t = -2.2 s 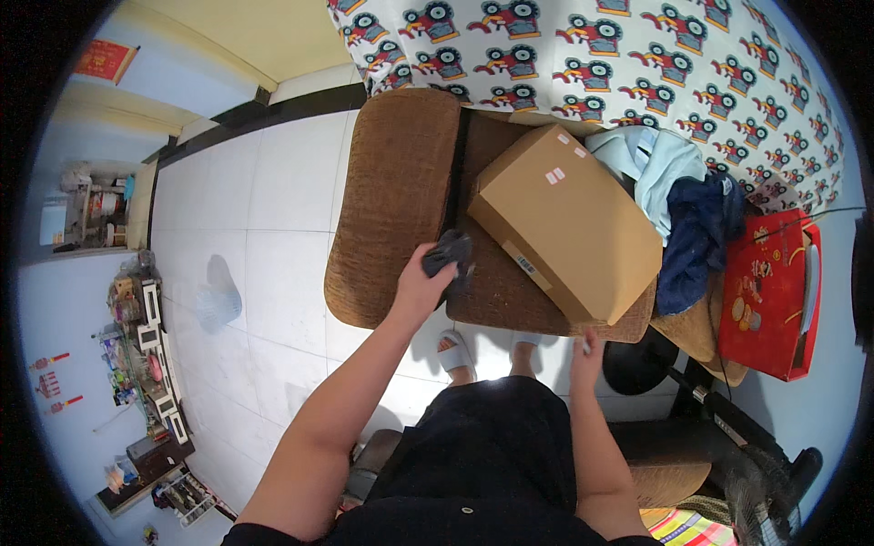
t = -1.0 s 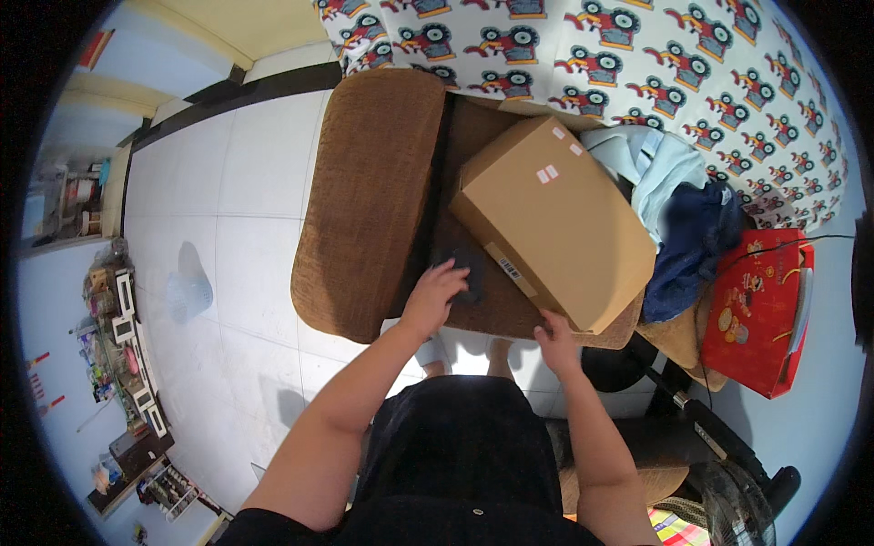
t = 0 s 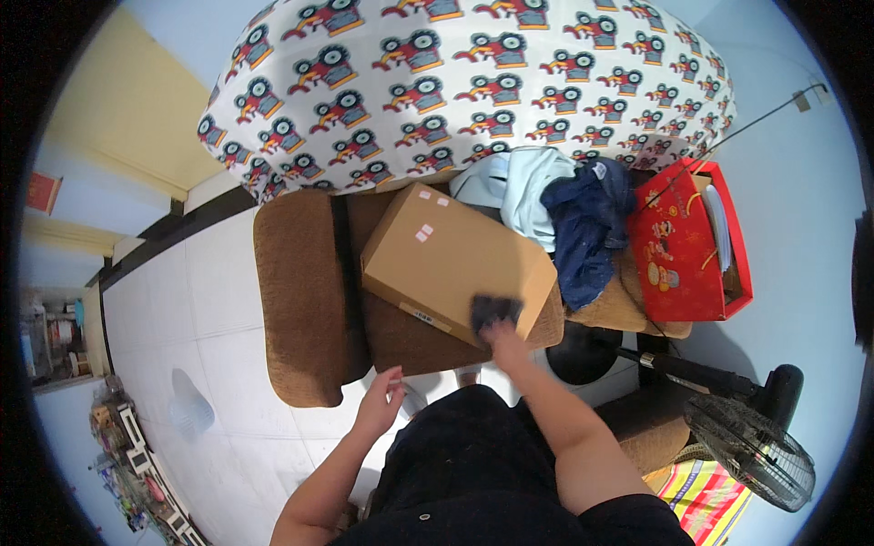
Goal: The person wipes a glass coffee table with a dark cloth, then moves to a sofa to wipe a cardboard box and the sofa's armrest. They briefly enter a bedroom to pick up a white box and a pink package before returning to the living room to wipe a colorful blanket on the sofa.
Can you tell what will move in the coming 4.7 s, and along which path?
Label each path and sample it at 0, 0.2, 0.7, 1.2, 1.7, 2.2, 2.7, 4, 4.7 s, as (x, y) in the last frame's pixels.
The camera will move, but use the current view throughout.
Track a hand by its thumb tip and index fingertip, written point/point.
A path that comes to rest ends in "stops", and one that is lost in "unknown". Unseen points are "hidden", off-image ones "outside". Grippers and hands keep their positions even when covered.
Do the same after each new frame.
dark gray cloth: (494, 314) (452, 405) (424, 338) (400, 342) (234, 411) (141, 448) (126, 334) (187, 137) (211, 44)
left hand: (402, 392)/(398, 370) (407, 395)/(400, 375) (376, 290)/(398, 287) (363, 352)/(374, 327) (203, 413)/(196, 396) (113, 433)/(117, 420) (107, 320)/(115, 308) (176, 99)/(188, 99) (212, 27)/(224, 34)
right hand: (493, 345)/(483, 333) (464, 399)/(449, 389) (431, 386)/(415, 349) (413, 267)/(394, 278) (221, 367)/(233, 363) (124, 412)/(129, 419) (121, 316)/(130, 316) (192, 120)/(205, 118) (198, 43)/(220, 40)

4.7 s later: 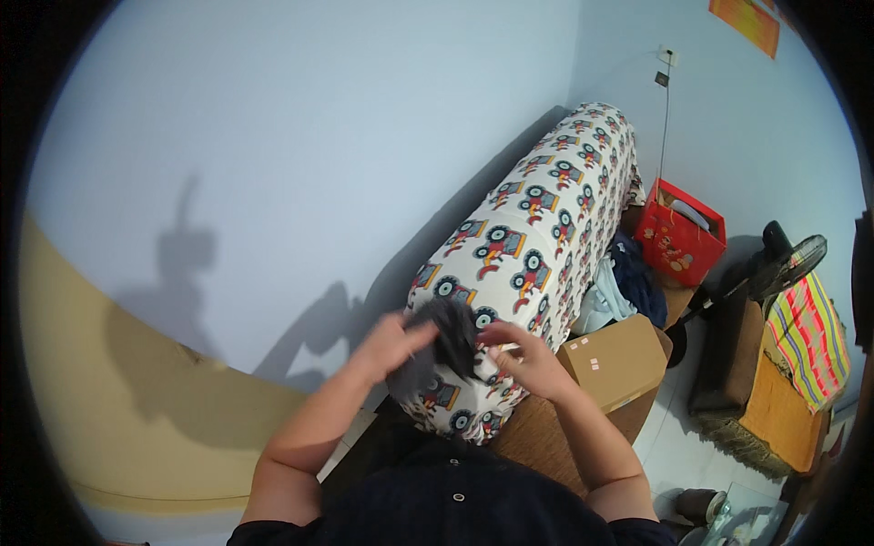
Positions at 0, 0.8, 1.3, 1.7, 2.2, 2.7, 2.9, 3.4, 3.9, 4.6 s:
dark gray cloth: (440, 344) (534, 183) (558, 159) (583, 212) (611, 165) (568, 133) (591, 159) (570, 248) (532, 231) (492, 280)
left hand: (435, 327)/(435, 329) (522, 204)/(540, 196) (546, 168)/(557, 162) (576, 197)/(586, 207) (605, 177)/(618, 176) (554, 136)/(563, 134) (570, 176)/(584, 171) (547, 245)/(559, 251) (509, 235)/(522, 238) (454, 302)/(474, 295)
right hand: (490, 347)/(486, 335) (454, 372)/(454, 350) (454, 326)/(457, 300) (454, 328)/(458, 301) (451, 345)/(454, 322) (454, 338)/(455, 315) (451, 332)/(456, 304) (448, 355)/(462, 323) (468, 433)/(477, 421) (483, 518)/(493, 506)

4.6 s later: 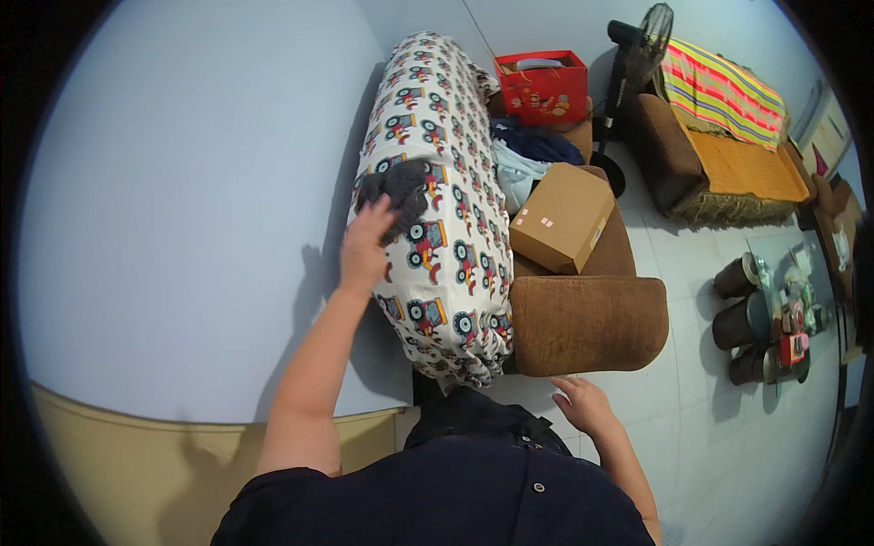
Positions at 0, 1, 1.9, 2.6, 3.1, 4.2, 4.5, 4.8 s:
dark gray cloth: (396, 194) (476, 344) (544, 343) (516, 306) (644, 293) (791, 459) (771, 515) (789, 502)
left hand: (381, 232)/(392, 215) (465, 333)/(486, 334) (525, 336)/(535, 334) (536, 310)/(520, 311) (632, 302)/(640, 288) (800, 444)/(790, 458) unknown
right hand: (556, 397)/(555, 380) (551, 397)/(554, 380) (545, 456)/(558, 447) (620, 511)/(630, 503) (671, 448)/(677, 439) (793, 442)/(797, 450) (770, 531)/(763, 526) unknown

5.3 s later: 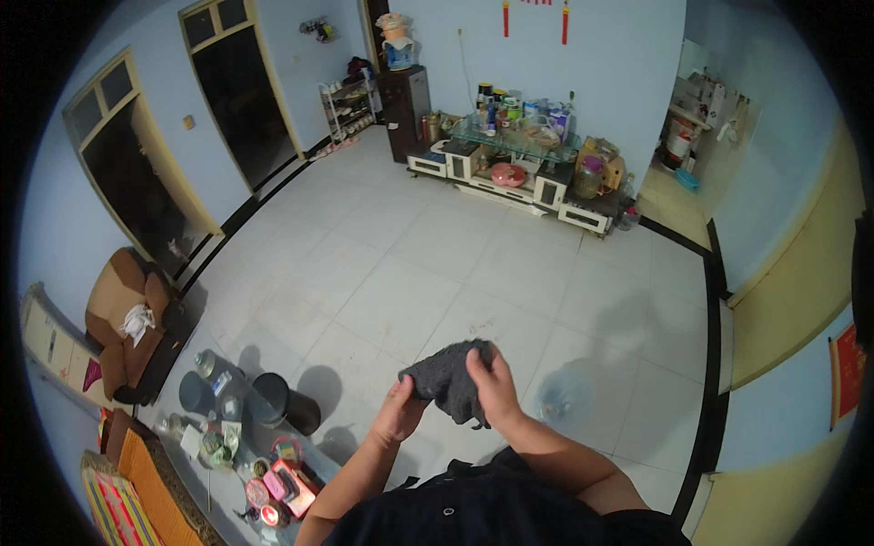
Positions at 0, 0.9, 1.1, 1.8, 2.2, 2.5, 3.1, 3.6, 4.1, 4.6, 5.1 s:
dark gray cloth: (451, 379) (426, 219) (412, 201) (393, 155) (385, 133) (374, 130) (316, 118) (309, 108) (301, 110) (271, 116) (259, 122)
left hand: (411, 376)/(433, 365) (411, 201)/(416, 200) (393, 201)/(394, 198) (376, 152)/(388, 154) (374, 124)/(381, 131) (362, 131)/(369, 134) (316, 119)/(321, 119) (309, 110)/(314, 108) (296, 103)/(300, 104) (260, 122)/(264, 122) (253, 130)/(258, 127)
right hand: (465, 354)/(458, 354) (447, 217)/(430, 229) (429, 186)/(423, 196) (396, 144)/(400, 154) (393, 126)/(391, 137) (378, 121)/(377, 126) (316, 116)/(319, 117) (311, 104)/(314, 106) (308, 107)/(299, 117) (273, 111)/(270, 114) (262, 119)/(262, 118)

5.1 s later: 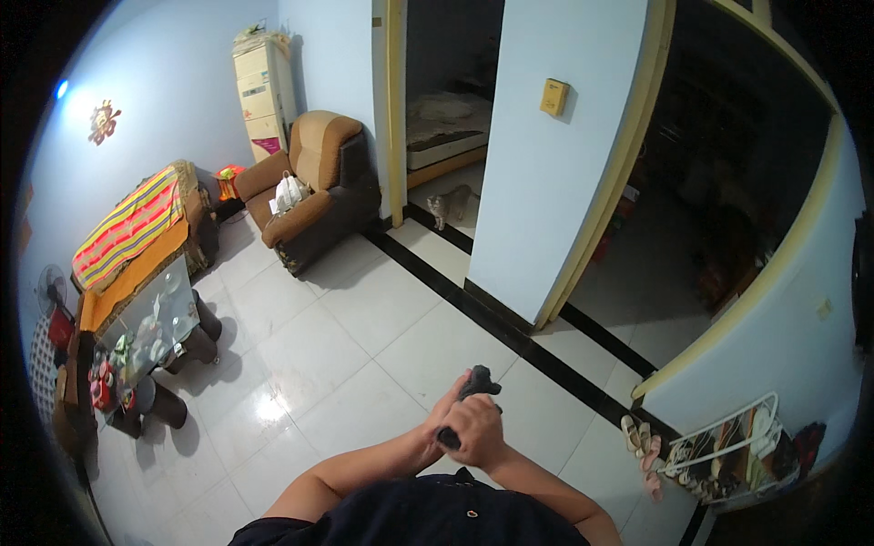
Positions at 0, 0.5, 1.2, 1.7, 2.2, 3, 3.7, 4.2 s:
dark gray cloth: (474, 396) (474, 356) (391, 231) (411, 181) (430, 149) (447, 122) (435, 96) (431, 102)
left hand: (460, 371)/(480, 388) (450, 327)/(472, 331) (393, 222)/(404, 229) (396, 176)/(408, 178) (421, 145)/(430, 149) (442, 115)/(445, 119) (419, 80)/(416, 79) (385, 56)/(377, 56)
right hand: (431, 430)/(452, 424) (500, 339)/(471, 343) (380, 238)/(385, 229) (420, 178)/(420, 176) (428, 139)/(433, 140) (448, 118)/(448, 119) (438, 94)/(434, 94) (433, 99)/(429, 100)

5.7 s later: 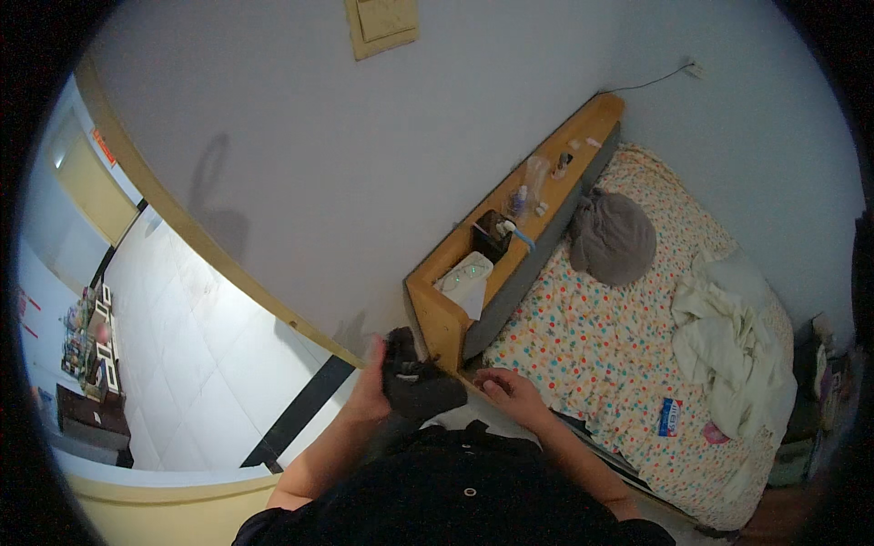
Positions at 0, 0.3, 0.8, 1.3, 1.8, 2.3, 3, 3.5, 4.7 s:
dark gray cloth: (415, 382) (382, 368) (399, 370) (410, 370) (414, 349) (429, 283) (421, 283) (438, 263) (438, 263)
white box with cable: (463, 277) (463, 277) (463, 277) (454, 283) (461, 285) (509, 263) (520, 249) (511, 247) (495, 262)
left hand: (377, 334)/(413, 339) (344, 333)/(365, 334) (370, 349)/(373, 343) (370, 349)/(377, 346) (372, 323)/(380, 325) (414, 261)/(401, 259) (447, 268)/(447, 254) (457, 251)/(459, 224) (441, 240)/(447, 239)
right hand: (485, 383)/(481, 373) (484, 350)/(480, 347) (501, 279)/(497, 270) (483, 290)/(460, 263) (491, 301)/(472, 273) (534, 296)/(530, 261) (545, 290)/(539, 245) (537, 286)/(528, 241) (511, 313)/(509, 269)

